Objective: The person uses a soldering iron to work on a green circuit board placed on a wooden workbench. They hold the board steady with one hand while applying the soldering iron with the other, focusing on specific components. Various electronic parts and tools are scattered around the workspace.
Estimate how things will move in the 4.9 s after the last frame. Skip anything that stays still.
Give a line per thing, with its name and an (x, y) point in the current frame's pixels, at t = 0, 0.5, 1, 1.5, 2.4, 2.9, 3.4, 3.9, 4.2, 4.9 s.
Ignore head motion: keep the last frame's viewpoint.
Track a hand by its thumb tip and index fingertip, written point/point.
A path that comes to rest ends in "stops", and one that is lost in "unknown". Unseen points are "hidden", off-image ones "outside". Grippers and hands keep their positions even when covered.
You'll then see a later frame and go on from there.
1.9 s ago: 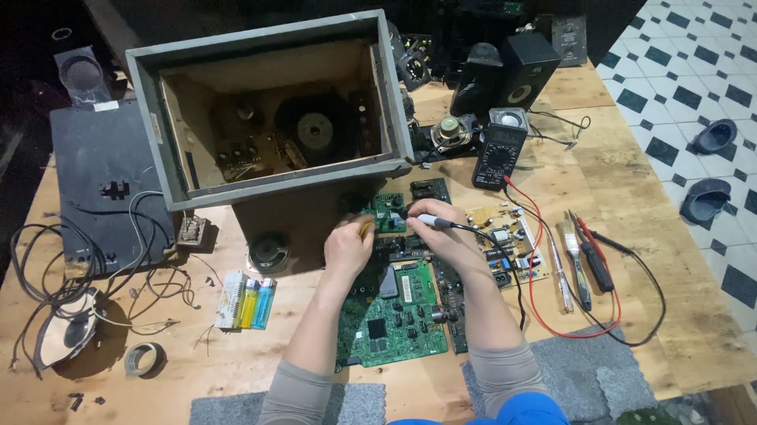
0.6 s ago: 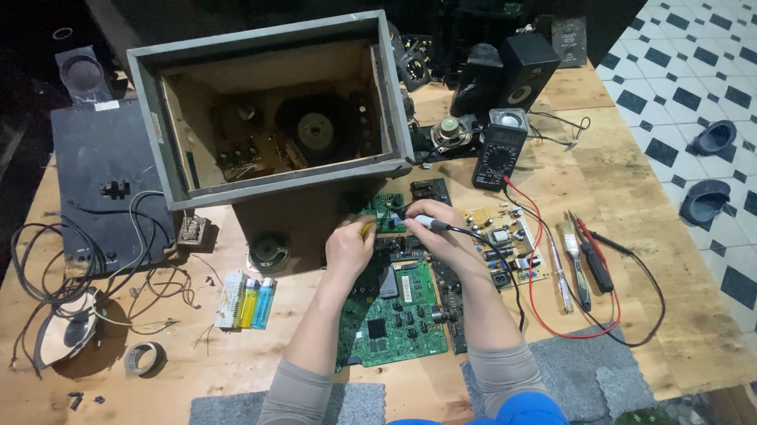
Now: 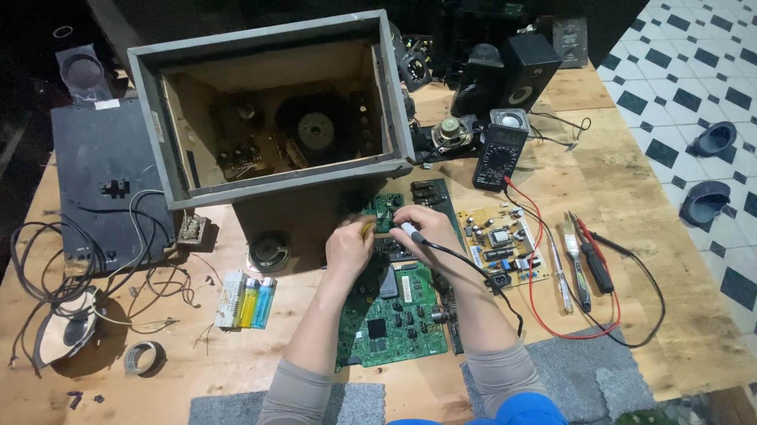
white soldering iron with black cord: (410, 230) (427, 218) (429, 218) stops
right hand: (393, 229)/(395, 222) (407, 217)/(405, 216) (408, 220)/(410, 214) stops

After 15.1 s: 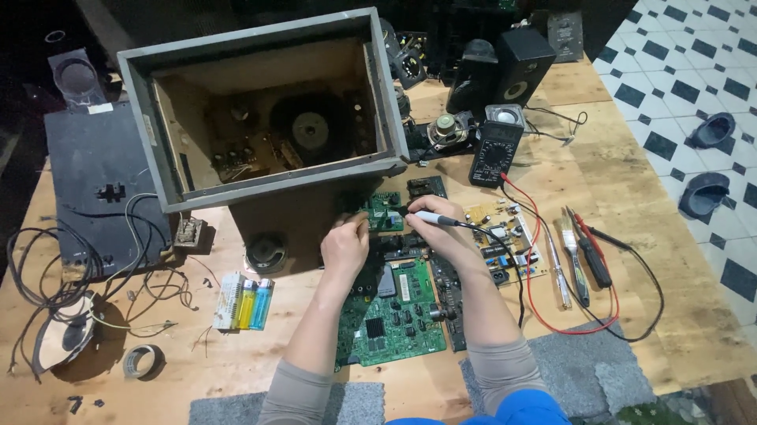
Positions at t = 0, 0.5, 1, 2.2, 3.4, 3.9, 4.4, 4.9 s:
white soldering iron with black cord: (427, 216) (421, 219) (421, 220) (409, 227) (399, 231) (467, 236) (437, 245) (414, 259)
yellow solder wire spool: (361, 226) (358, 227) (353, 226) (337, 223) (325, 223) (329, 222) (365, 234) (375, 258)
left hand: (365, 226)/(367, 217) (365, 226)/(365, 219) (360, 224)/(359, 219) (346, 224)/(348, 219) (335, 223)/(335, 218) (340, 219)/(343, 215) (374, 236)/(378, 224) (379, 252)/(376, 237)
right hand: (407, 219)/(408, 213) (401, 220)/(402, 215) (400, 221)/(401, 217) (386, 229)/(388, 226) (377, 234)/(379, 229) (427, 225)/(430, 232) (407, 234)/(397, 234) (381, 267)/(367, 257)

